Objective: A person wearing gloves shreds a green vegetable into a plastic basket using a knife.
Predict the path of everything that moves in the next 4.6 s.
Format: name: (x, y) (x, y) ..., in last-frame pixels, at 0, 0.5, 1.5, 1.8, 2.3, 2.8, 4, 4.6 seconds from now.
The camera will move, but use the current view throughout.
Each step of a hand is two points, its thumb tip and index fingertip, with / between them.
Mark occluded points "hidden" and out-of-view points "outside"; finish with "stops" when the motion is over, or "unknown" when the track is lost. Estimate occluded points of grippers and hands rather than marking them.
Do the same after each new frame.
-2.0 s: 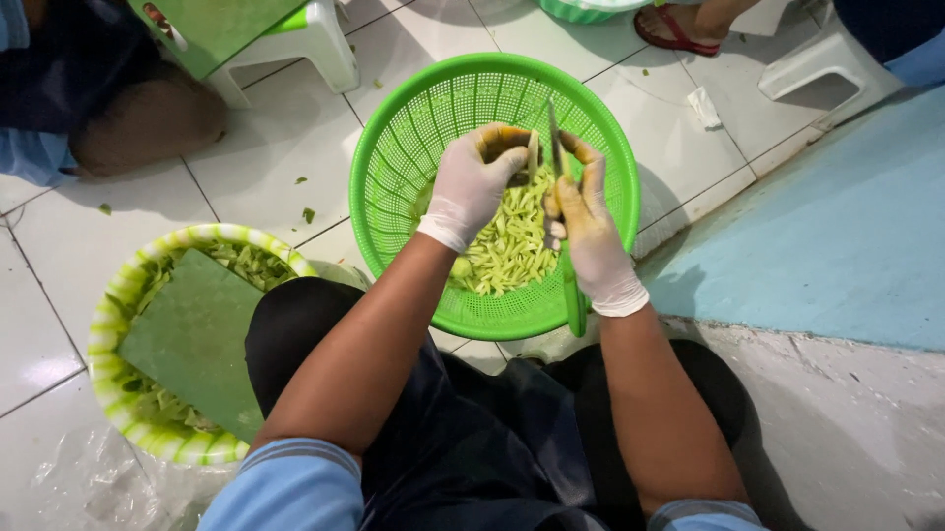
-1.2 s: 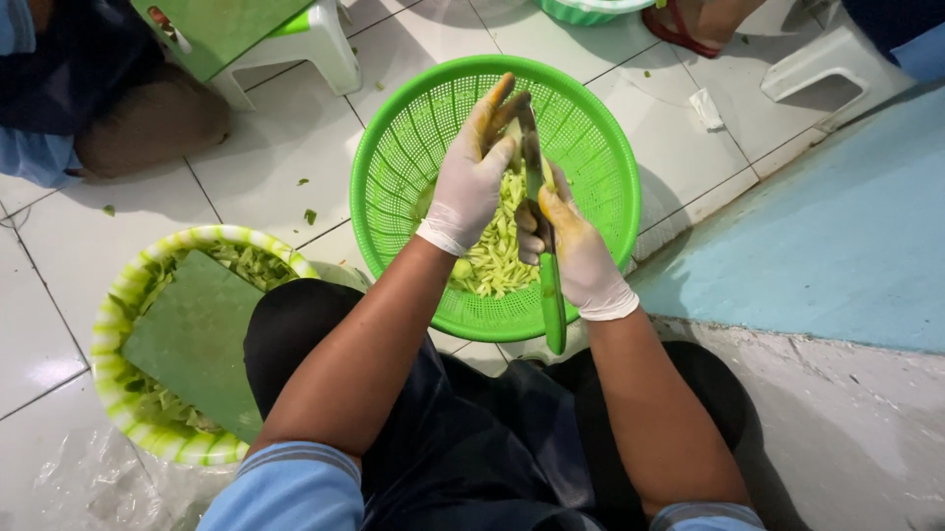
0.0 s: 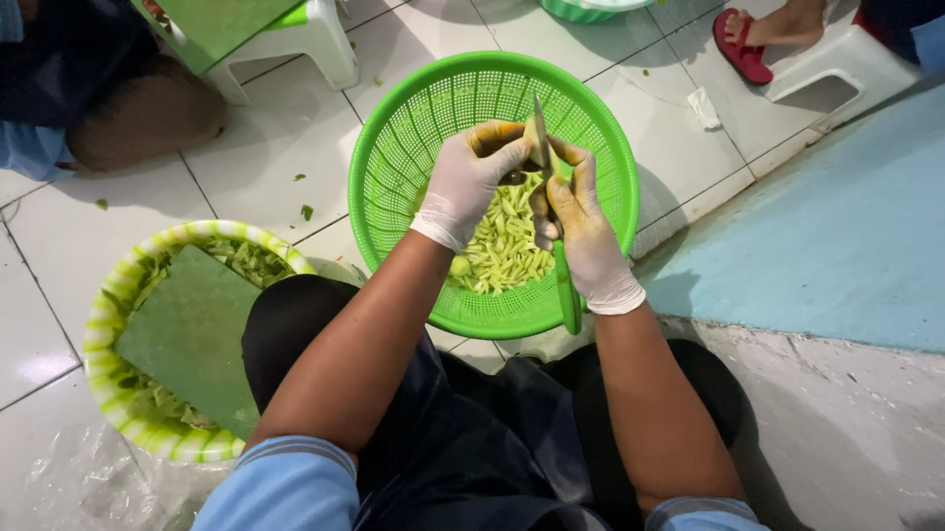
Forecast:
green-handled knife: (555, 218) (554, 227) (556, 139) (563, 126) (563, 175) (562, 177) (525, 285) (551, 224)
small thin piece of pale green vegetable: (532, 140) (523, 137) (529, 107) (541, 113) (537, 166) (536, 169) hidden hidden
large peeled chayote piece: hidden hidden hidden hidden hidden (377, 196) (474, 174) (472, 215)
left hand: (541, 140)/(533, 132) (532, 141)/(523, 131) (523, 105)/(527, 105) (498, 115)/(498, 104) (411, 176)/(419, 163) (452, 213)/(453, 176) (430, 136)/(466, 139) (493, 166)/(496, 187)
right hand: (557, 176)/(550, 144) (549, 182)/(540, 142) (550, 135)/(544, 105) (553, 122)/(560, 78) (549, 181)/(568, 126) (554, 192)/(563, 129) (506, 249)/(514, 190) (531, 210)/(534, 164)

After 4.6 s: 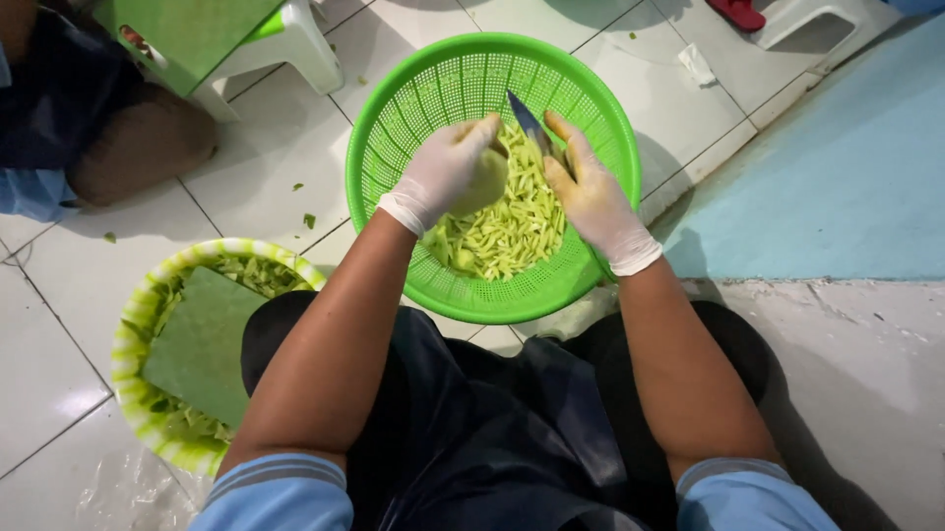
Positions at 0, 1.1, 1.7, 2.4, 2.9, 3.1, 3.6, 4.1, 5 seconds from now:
green-handled knife: (564, 177) (554, 211) (578, 184) (571, 184) (533, 200) (531, 198) (526, 184) (532, 188) (535, 192)
large peeled chayote piece: (481, 177) (480, 194) (482, 145) (506, 106) (488, 118) (491, 118) (497, 113) (514, 118) (508, 124)
left hand: (499, 122)/(503, 145) (501, 162)/(479, 177) (487, 87)/(496, 106) (499, 79)/(507, 59) (429, 66)/(511, 75) (425, 62)/(508, 74) (435, 54)/(522, 85) (507, 76)/(542, 96) (468, 90)/(518, 70)
right hand: (542, 164)/(542, 116) (562, 156)/(566, 112) (570, 144)/(548, 111) (576, 148)/(545, 109) (545, 180)/(524, 131) (541, 177)/(523, 122) (536, 184)/(523, 127) (547, 185)/(529, 129) (530, 168)/(523, 106)

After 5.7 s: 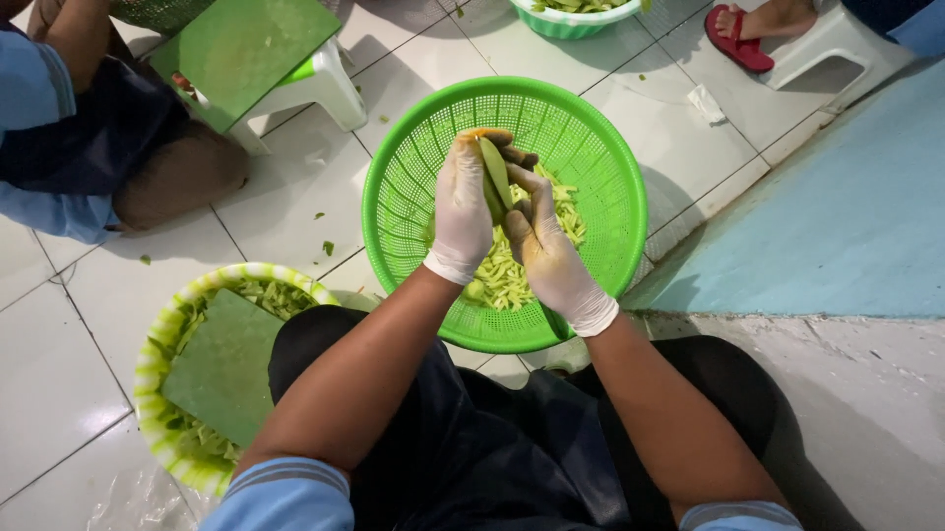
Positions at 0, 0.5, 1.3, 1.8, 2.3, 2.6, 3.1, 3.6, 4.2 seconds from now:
green-handled knife: (520, 236) (524, 236) (497, 234) (504, 239) (510, 229) (509, 231) (518, 251) (523, 260) (503, 260)
large peeled chayote piece: (495, 174) (479, 160) (468, 163) (479, 163) (489, 165) (486, 179) (486, 177) (492, 174) (470, 181)
left hand: (457, 139)/(505, 136) (419, 117)/(497, 121) (405, 134)/(478, 132) (426, 139)/(500, 134) (433, 127)/(501, 127) (416, 128)/(492, 145) (435, 131)/(505, 144) (478, 149)/(506, 146) (455, 153)/(483, 150)
right hand: (512, 209)/(500, 171) (519, 213)/(506, 169) (498, 226)/(488, 169) (496, 214)/(491, 160) (514, 213)/(505, 172) (507, 220)/(506, 185) (513, 204)/(501, 192) (520, 208)/(505, 194) (496, 222)/(482, 198)

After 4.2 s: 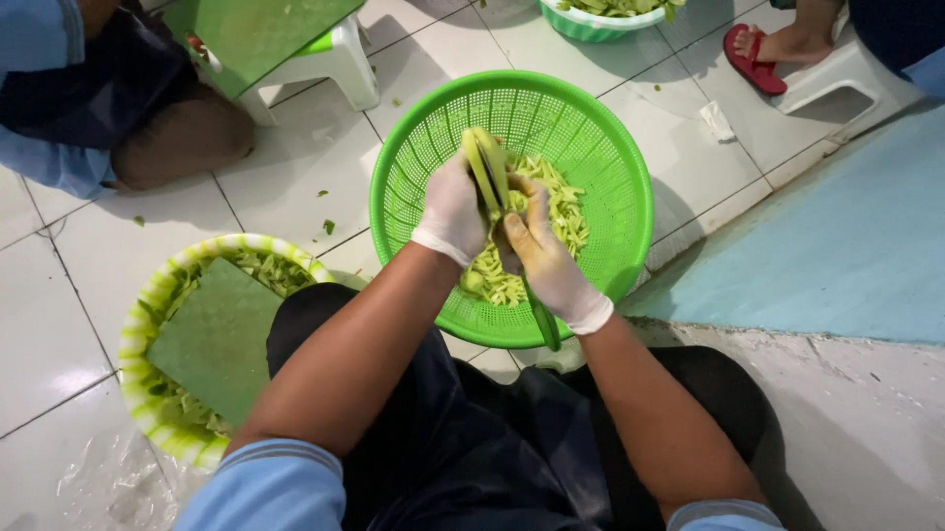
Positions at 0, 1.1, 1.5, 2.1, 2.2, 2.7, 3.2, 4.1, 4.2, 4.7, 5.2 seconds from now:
green-handled knife: (515, 251) (569, 214) (525, 217) (538, 208) (548, 202) (514, 224) (528, 211) (528, 219) (529, 214) (528, 227) (524, 221)
large peeled chayote piece: (486, 170) (540, 188) (503, 153) (515, 181) (521, 190) (484, 152) (505, 175) (507, 174) (510, 179) (493, 163) (498, 155)
left hand: (475, 140)/(502, 140) (538, 163)/(542, 175) (488, 131)/(496, 136) (508, 153)/(513, 167) (520, 168)/(522, 181) (475, 128)/(483, 136) (489, 153)/(498, 165) (489, 149)/(497, 162) (497, 155)/(506, 169) (485, 135)/(485, 148) (482, 131)/(487, 143)
right hand: (513, 213)/(501, 187) (555, 189)/(548, 153) (532, 206)/(517, 169) (522, 202)/(511, 165) (529, 195)/(520, 158) (519, 223)/(507, 181) (515, 202)/(507, 164) (521, 195)/(515, 159) (524, 190)/(517, 154) (525, 219)/(518, 167) (522, 213)/(512, 164)

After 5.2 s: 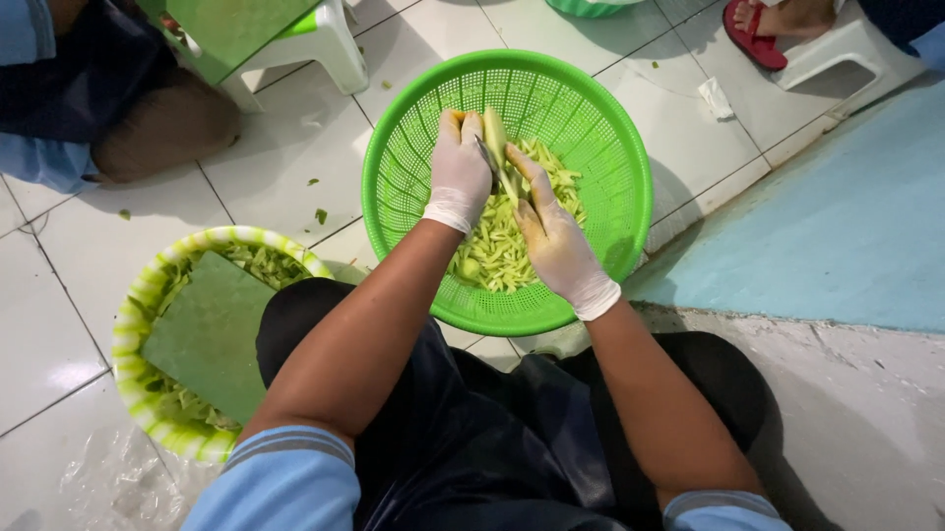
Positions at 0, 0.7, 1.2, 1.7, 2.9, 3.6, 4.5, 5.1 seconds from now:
green-handled knife: (523, 211) (530, 208) (543, 198) (525, 215) (556, 220) (560, 215) (511, 209) (535, 192)
large peeled chayote piece: (493, 140) (495, 146) (516, 176) (489, 137) (487, 172) (474, 151) (480, 132) (503, 162)
left hand: (476, 116)/(482, 128) (478, 123)/(482, 136) (522, 153)/(520, 164) (470, 109)/(476, 117) (490, 134)/(491, 146) (503, 138)/(497, 128) (464, 102)/(484, 95) (495, 131)/(514, 140)
right hand: (520, 203)/(509, 152) (522, 198)/(513, 146) (537, 165)/(528, 134) (520, 210)/(514, 176) (552, 169)/(532, 151) (558, 170)/(540, 148) (508, 212)/(498, 155) (527, 181)/(519, 139)

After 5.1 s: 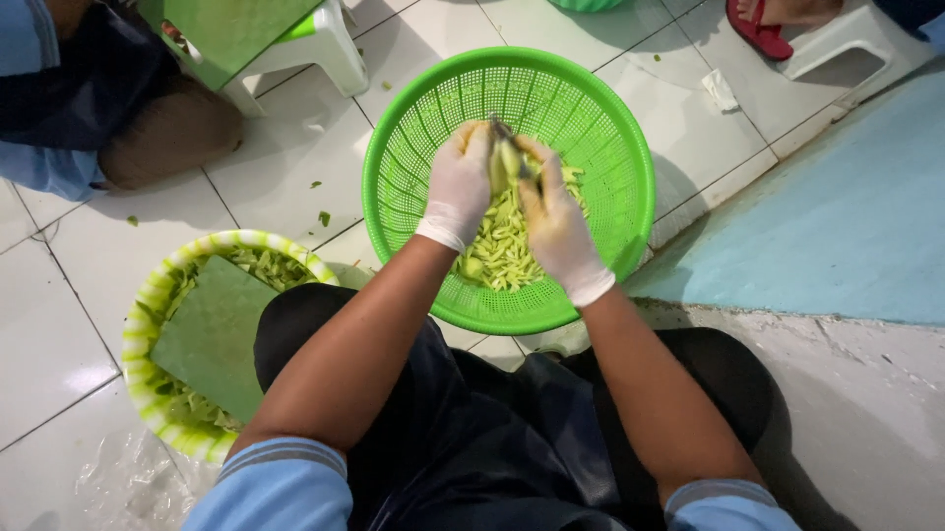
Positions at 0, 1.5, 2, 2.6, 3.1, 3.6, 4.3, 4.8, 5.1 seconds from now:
green-handled knife: (533, 192) (512, 209) (508, 206) (514, 197) (550, 180) (522, 205) (523, 199) (522, 194) (527, 191)
large peeled chayote piece: (501, 162) (476, 136) (477, 132) (492, 150) (498, 160) (484, 137) (496, 157) (497, 167) (490, 176)
left hand: (492, 131)/(512, 140) (459, 104)/(471, 114) (459, 98)/(466, 110) (470, 120)/(480, 136) (490, 125)/(500, 137) (468, 114)/(494, 113) (483, 128)/(510, 124) (488, 132)/(506, 132) (501, 128)/(516, 134)
right hand: (524, 181)/(516, 139) (507, 212)/(496, 158) (507, 210)/(496, 155) (511, 199)/(507, 147) (525, 193)/(514, 148) (516, 199)/(504, 143) (517, 187)/(510, 139) (520, 186)/(513, 148) (520, 185)/(516, 156)

